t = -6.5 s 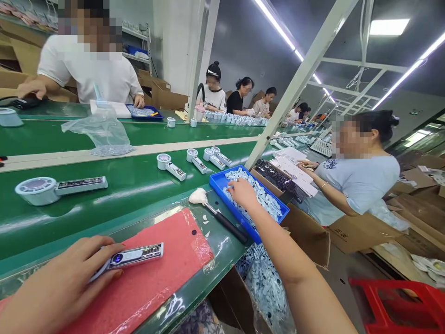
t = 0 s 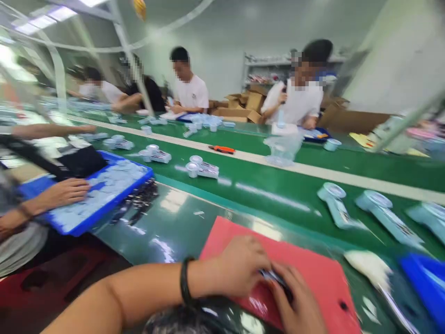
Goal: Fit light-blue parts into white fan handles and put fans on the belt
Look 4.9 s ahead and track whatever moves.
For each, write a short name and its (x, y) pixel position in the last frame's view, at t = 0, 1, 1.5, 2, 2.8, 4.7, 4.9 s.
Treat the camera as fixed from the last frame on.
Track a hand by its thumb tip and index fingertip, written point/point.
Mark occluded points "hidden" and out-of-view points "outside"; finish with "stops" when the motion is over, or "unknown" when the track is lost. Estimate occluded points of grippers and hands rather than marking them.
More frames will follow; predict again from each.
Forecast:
white handheld fan: (271, 276) (274, 205) (275, 182) stops
white handheld fan: (202, 169) (202, 169) (206, 172) (266, 251) (248, 251) hidden hidden
light-blue plastic part: hidden hidden hidden (314, 277) (263, 254) hidden hidden
right hand: (273, 278)/(263, 263) (438, 275)/(422, 262) unknown

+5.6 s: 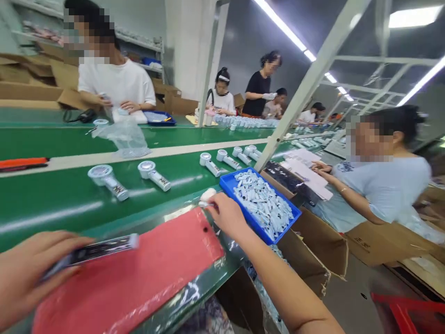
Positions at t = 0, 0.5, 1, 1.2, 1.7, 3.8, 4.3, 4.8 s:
white handheld fan: hidden (137, 277) (127, 287) (128, 288) (133, 299) hidden hidden (101, 192)
light-blue plastic part: (205, 204) (184, 237) (140, 276) (138, 279) (142, 293) hidden hidden hidden
light-blue plastic part: hidden hidden hidden hidden hidden (219, 186) (190, 229) (186, 231)
right hand: (210, 208)/(209, 206) (189, 241)/(188, 237) (147, 276)/(146, 277) (149, 274)/(148, 272) (146, 303)/(133, 288) (220, 190)/(222, 192) (186, 238)/(185, 224) (186, 237)/(181, 230)

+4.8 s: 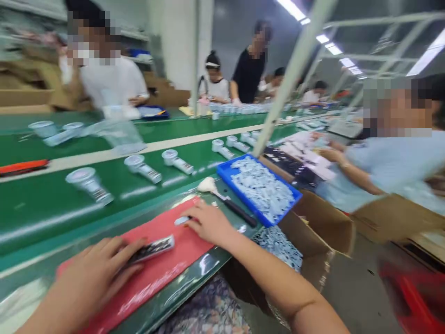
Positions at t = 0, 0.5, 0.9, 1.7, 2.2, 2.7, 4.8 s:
white handheld fan: hidden (123, 271) (135, 263) (119, 273) (135, 269) (134, 281) hidden
light-blue plastic part: (182, 221) (176, 236) (179, 239) (133, 264) (140, 266) (141, 277) hidden
right hand: (182, 226)/(177, 221) (181, 241)/(180, 242) (180, 228)/(175, 231) (146, 253)/(142, 261) (146, 266)/(138, 258) (146, 285)/(134, 268) (228, 177)/(230, 175)

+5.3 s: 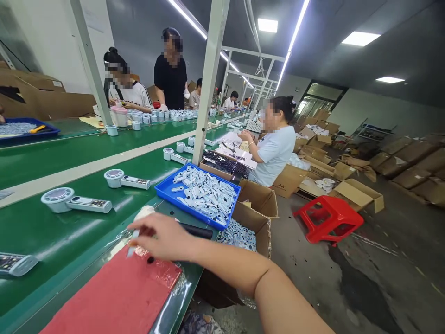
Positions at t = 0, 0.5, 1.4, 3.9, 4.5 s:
light-blue plastic part: (132, 248) (123, 284) outside hidden hidden
light-blue plastic part: hidden hidden hidden (125, 311) outside
right hand: (131, 244)/(128, 235) (129, 291)/(125, 289) outside (133, 297)/(127, 308) outside

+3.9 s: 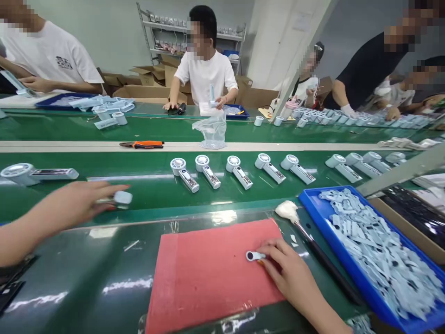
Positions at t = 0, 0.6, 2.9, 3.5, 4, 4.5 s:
white handheld fan: hidden (214, 256) (179, 177) stops
white handheld fan: (38, 173) (38, 173) (38, 173) (85, 174) (211, 283) (216, 279)
light-blue plastic part: (255, 256) (239, 259) hidden hidden hidden hidden
light-blue plastic part: hidden hidden hidden hidden (250, 238) (226, 251)
right hand: (264, 256)/(255, 256) (249, 265)/(241, 260) unknown

